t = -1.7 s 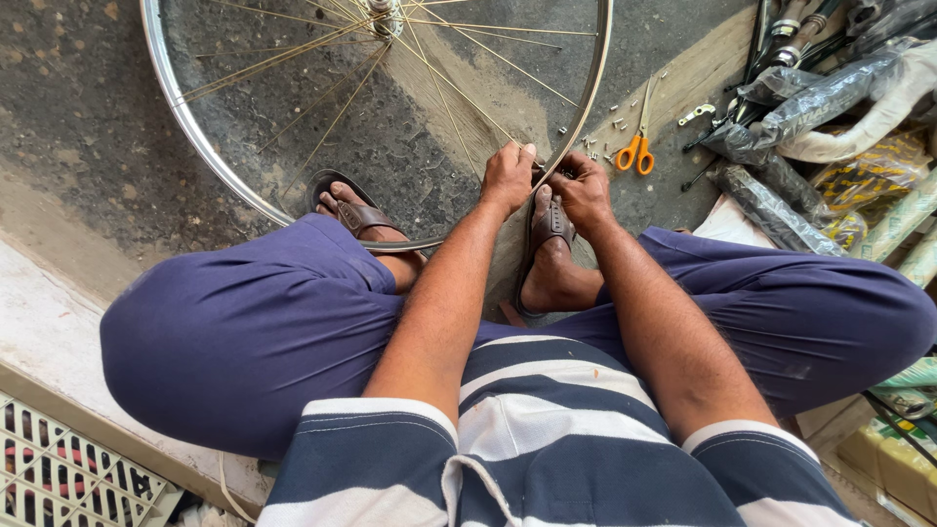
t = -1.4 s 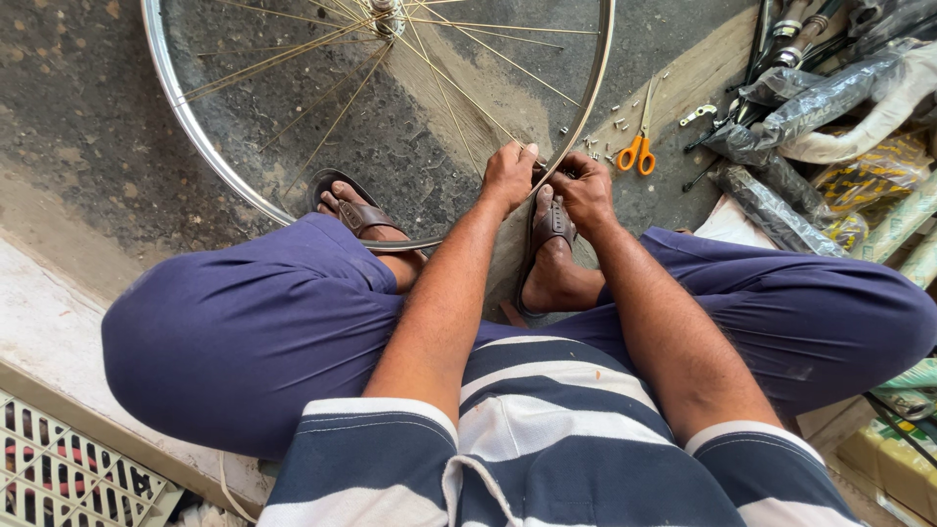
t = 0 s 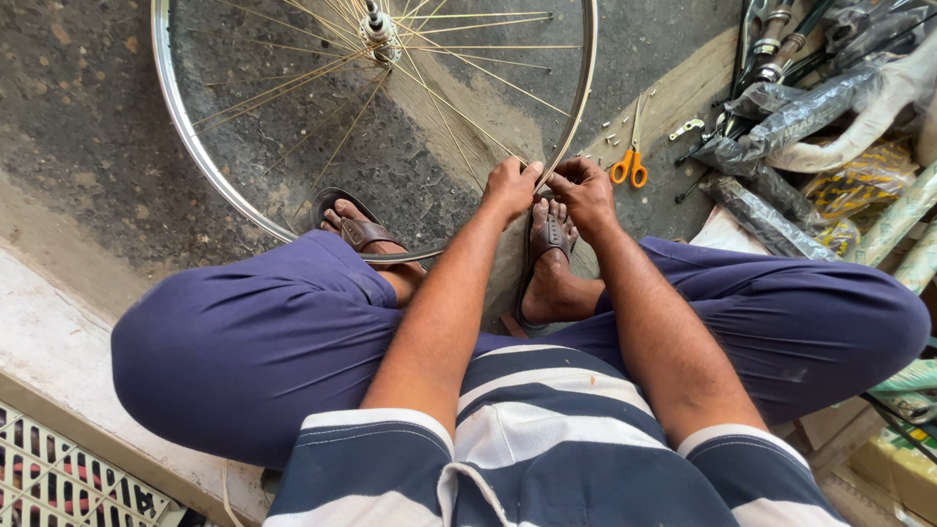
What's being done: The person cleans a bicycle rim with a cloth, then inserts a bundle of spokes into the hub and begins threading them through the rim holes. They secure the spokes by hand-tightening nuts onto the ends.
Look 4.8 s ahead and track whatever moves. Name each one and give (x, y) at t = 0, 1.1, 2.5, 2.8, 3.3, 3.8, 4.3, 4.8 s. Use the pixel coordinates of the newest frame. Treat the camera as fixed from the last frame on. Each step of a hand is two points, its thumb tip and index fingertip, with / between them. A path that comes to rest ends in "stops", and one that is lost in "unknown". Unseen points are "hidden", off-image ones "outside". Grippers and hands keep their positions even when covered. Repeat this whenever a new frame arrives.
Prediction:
silver bicycle wheel with hub and spokes: (378, 41) (377, 48) (386, 45) (391, 53) (371, 79) (379, 87) (381, 80) (379, 72)
left hand: (539, 165)/(531, 168) (539, 161)/(529, 165) (497, 160)/(480, 144) (499, 202)/(495, 196) (517, 167)/(506, 166) (522, 163)/(509, 167) (526, 177)/(525, 178) (527, 173)/(513, 181)
right hand: (549, 176)/(554, 174) (561, 170)/(561, 169) (558, 165)/(553, 161) (565, 162)/(561, 156) (538, 188)/(539, 181) (529, 194)/(529, 185) stops

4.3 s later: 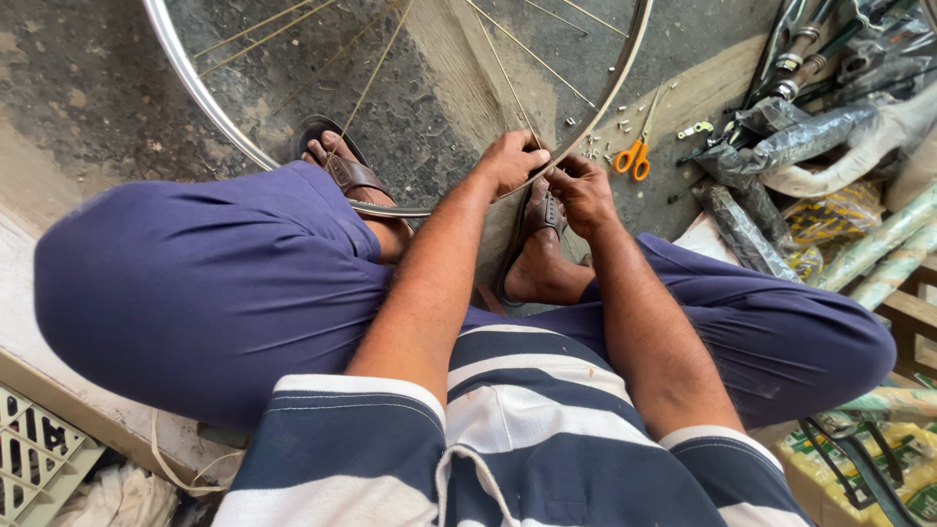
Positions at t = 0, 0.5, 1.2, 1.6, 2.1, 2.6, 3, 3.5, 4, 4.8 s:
silver bicycle wheel with hub and spokes: (410, 6) outside outside outside outside outside outside outside outside outside
left hand: (545, 153)/(542, 154) (547, 149)/(529, 154) (546, 149)/(530, 128) (545, 150)/(527, 122) (545, 141)/(524, 119) (546, 144)/(525, 123) (545, 136)/(524, 122) (544, 146)/(525, 125) (546, 140)/(525, 123) (600, 96)/(594, 94)
right hand: (544, 169)/(546, 159) (543, 170)/(545, 163) (543, 169)/(546, 162) (546, 173)/(548, 162) (603, 135)/(554, 161) (609, 134)/(553, 165) (608, 135)/(551, 166) (607, 134)/(553, 166) (609, 133)/(553, 165) (565, 152)/(561, 161)

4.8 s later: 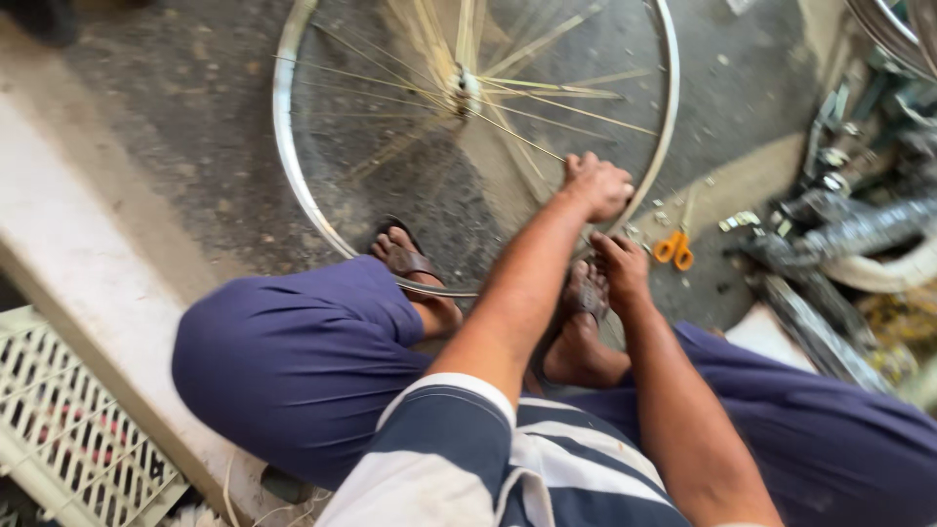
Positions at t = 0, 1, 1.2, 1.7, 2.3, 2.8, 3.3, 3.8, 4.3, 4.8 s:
silver bicycle wheel with hub and spokes: (468, 94) (472, 106) (472, 106) (472, 98) (441, 95) (436, 123) (439, 117) (436, 123) (431, 110) (420, 112)
left hand: (627, 191)/(622, 189) (423, 129)/(423, 130) (416, 129)/(413, 128) (478, 121)/(484, 143) (394, 101)/(403, 95) (358, 155)/(357, 152) (391, 196)/(380, 204) (507, 210)/(516, 213) (544, 238)/(535, 242) (551, 221)/(544, 223)
right hand: (597, 238)/(595, 246) (605, 233)/(605, 244) (605, 232)/(607, 244) (611, 230)/(611, 241) (602, 220)/(600, 230) (600, 221)/(600, 232) (592, 225)/(592, 232) (580, 231)/(582, 237) (602, 231)/(601, 219) (580, 243)/(582, 240)

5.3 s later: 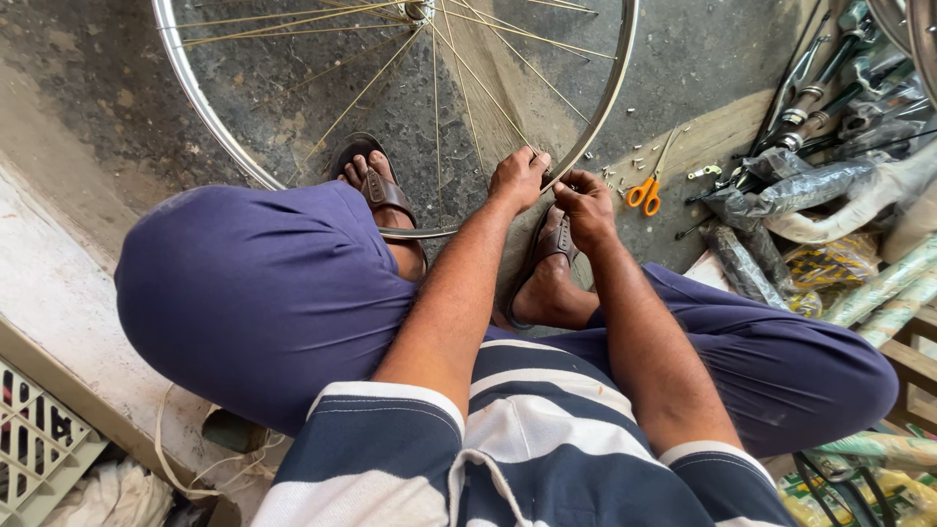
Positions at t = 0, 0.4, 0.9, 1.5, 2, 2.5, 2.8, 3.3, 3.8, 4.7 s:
left hand: (547, 155)/(535, 162) (545, 155)/(535, 164) (545, 155)/(537, 167) (547, 160)/(538, 165) (553, 169)/(542, 165) (551, 167)/(539, 166) (551, 168)/(541, 168) (555, 165)/(539, 163) (555, 162)/(535, 166) (514, 194)/(501, 187)
right hand: (556, 186)/(558, 177) (551, 187)/(553, 179) (556, 184)/(562, 173) (554, 182)/(558, 176) (555, 183)/(557, 178) (571, 186)/(569, 175) (575, 181)/(574, 172) (574, 184)/(573, 179) (582, 172)/(583, 168) (593, 161)/(590, 161)

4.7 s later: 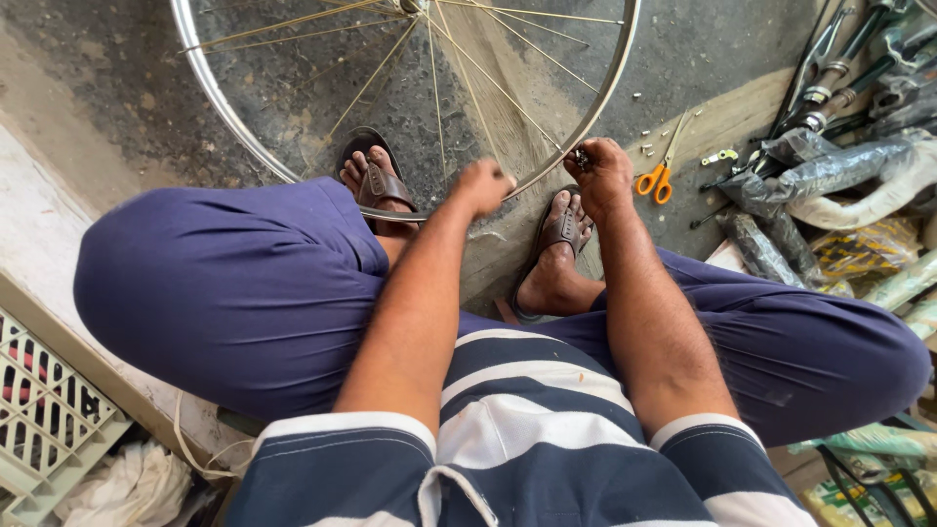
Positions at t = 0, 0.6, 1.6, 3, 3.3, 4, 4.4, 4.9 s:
silver bicycle wheel with hub and spokes: (410, 7) (390, 27) (396, 29) stops
handful of small metal spoke nuts: (581, 160) hidden hidden hidden hidden (549, 194) stops
left hand: (512, 181)/(500, 175) (525, 155)/(521, 150) (529, 154)/(523, 150) (535, 144)/(529, 144) (539, 151)/(536, 149) stops
right hand: (592, 143)/(589, 144) (543, 184)/(544, 175) (537, 177)/(554, 172) (539, 175)/(552, 166) (550, 169)/(552, 160) (551, 170)/(553, 163) (554, 163)/(547, 173) (552, 168)/(547, 178)

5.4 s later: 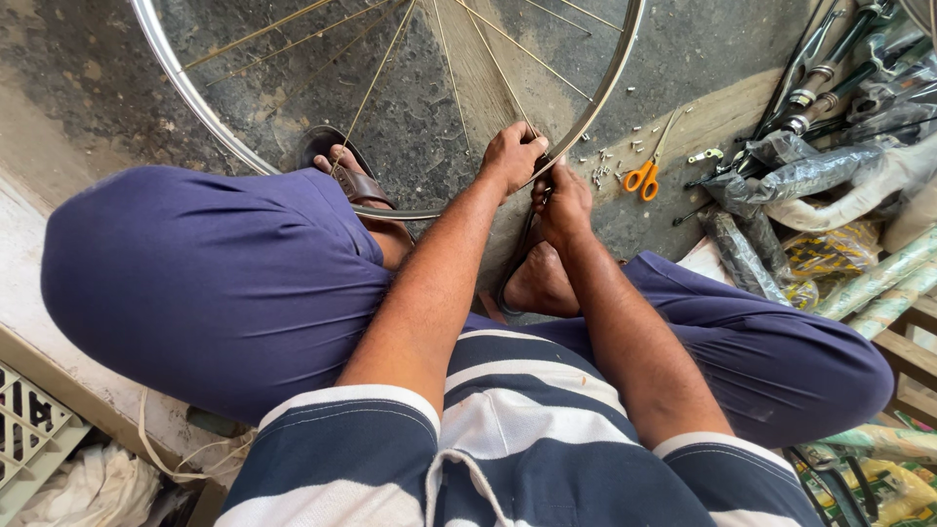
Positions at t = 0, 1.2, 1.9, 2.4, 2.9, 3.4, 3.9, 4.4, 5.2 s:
silver bicycle wheel with hub and spokes: (404, 6) (406, 15) outside outside outside outside outside outside outside
left hand: (543, 142)/(539, 145) (544, 148)/(538, 150) (540, 163)/(544, 141) (544, 168)/(555, 145) (548, 169)/(559, 149) (526, 75)/(513, 59) (428, 62)/(382, 11) (369, 12)/(369, 10) outside
right hand: (557, 161)/(547, 170) (556, 162)/(550, 174) (550, 167)/(543, 168) (560, 170)/(555, 176) (562, 170)/(557, 176) (568, 164)/(554, 168) (568, 143)/(559, 160) (526, 150)/(522, 163) (566, 169)/(565, 174)

